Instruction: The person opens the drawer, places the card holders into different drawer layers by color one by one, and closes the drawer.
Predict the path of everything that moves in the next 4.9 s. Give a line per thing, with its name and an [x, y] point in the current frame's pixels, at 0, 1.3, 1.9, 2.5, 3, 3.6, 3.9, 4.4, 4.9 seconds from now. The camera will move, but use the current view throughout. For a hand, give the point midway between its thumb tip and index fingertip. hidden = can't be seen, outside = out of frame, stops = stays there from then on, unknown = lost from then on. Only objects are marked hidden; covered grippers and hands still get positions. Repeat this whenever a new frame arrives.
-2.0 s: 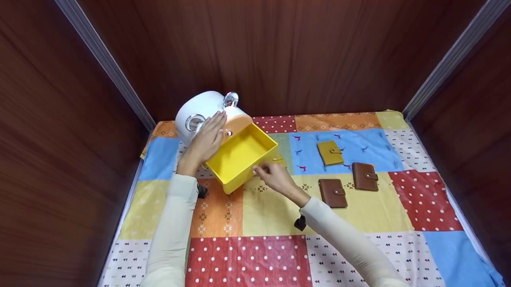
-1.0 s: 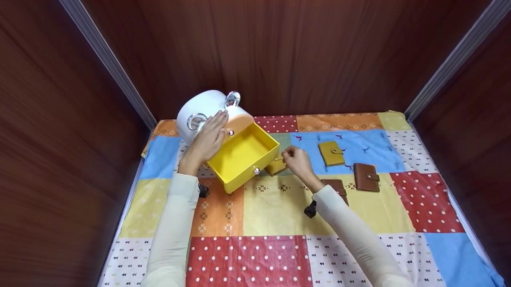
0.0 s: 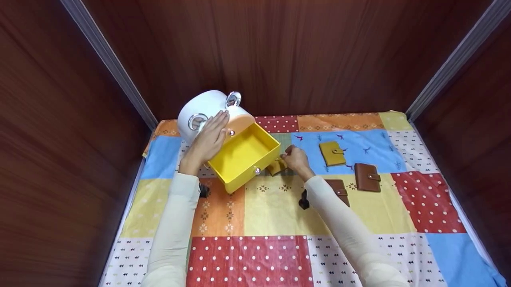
yellow card holder: [276, 164] [277, 164] [279, 166] [280, 166] [281, 162] [283, 156] [284, 152] [285, 149] [287, 145]
right hand: [288, 151] [290, 163] [291, 158] [290, 159] [292, 155] [294, 150] [295, 146] [296, 142] [298, 137]

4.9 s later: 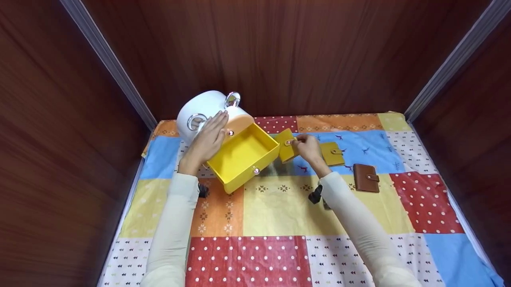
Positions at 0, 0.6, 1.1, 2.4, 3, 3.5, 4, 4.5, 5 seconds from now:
yellow card holder: [286, 146] [286, 141] [287, 138] [285, 130] [279, 129] [274, 130] [270, 132] [266, 133] [260, 135]
right hand: [298, 138] [298, 134] [299, 131] [296, 122] [291, 122] [285, 123] [282, 125] [277, 126] [271, 128]

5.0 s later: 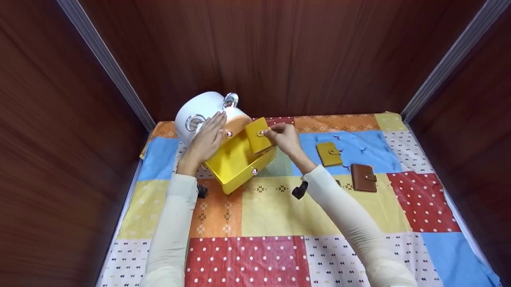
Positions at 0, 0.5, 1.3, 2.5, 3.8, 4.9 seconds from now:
yellow card holder: [259, 136] [252, 140] [244, 147] [237, 155] [235, 162] [235, 162]
right hand: [270, 128] [262, 133] [253, 141] [245, 149] [256, 142] [277, 136]

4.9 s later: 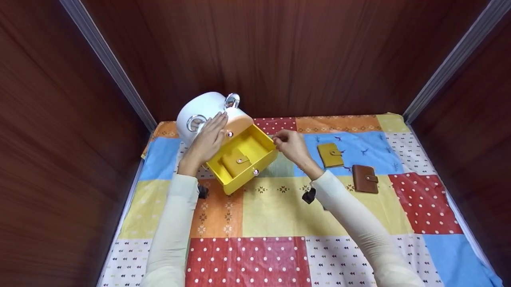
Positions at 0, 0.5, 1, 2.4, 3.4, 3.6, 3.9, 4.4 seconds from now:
right hand: [278, 137] [287, 136] [296, 134] [318, 133] [331, 134] [333, 135] [336, 137] [340, 142]

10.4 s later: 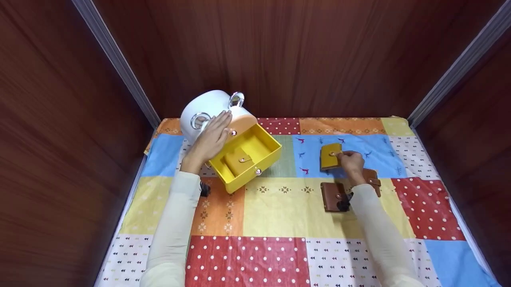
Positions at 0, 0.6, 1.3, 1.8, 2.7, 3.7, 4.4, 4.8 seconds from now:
yellow card holder: [331, 155] [329, 151] [324, 147] [322, 145] [317, 140] [310, 135] [304, 133] [300, 132]
right hand: [343, 151] [341, 146] [336, 141] [335, 139] [329, 133] [323, 127] [317, 125] [313, 125]

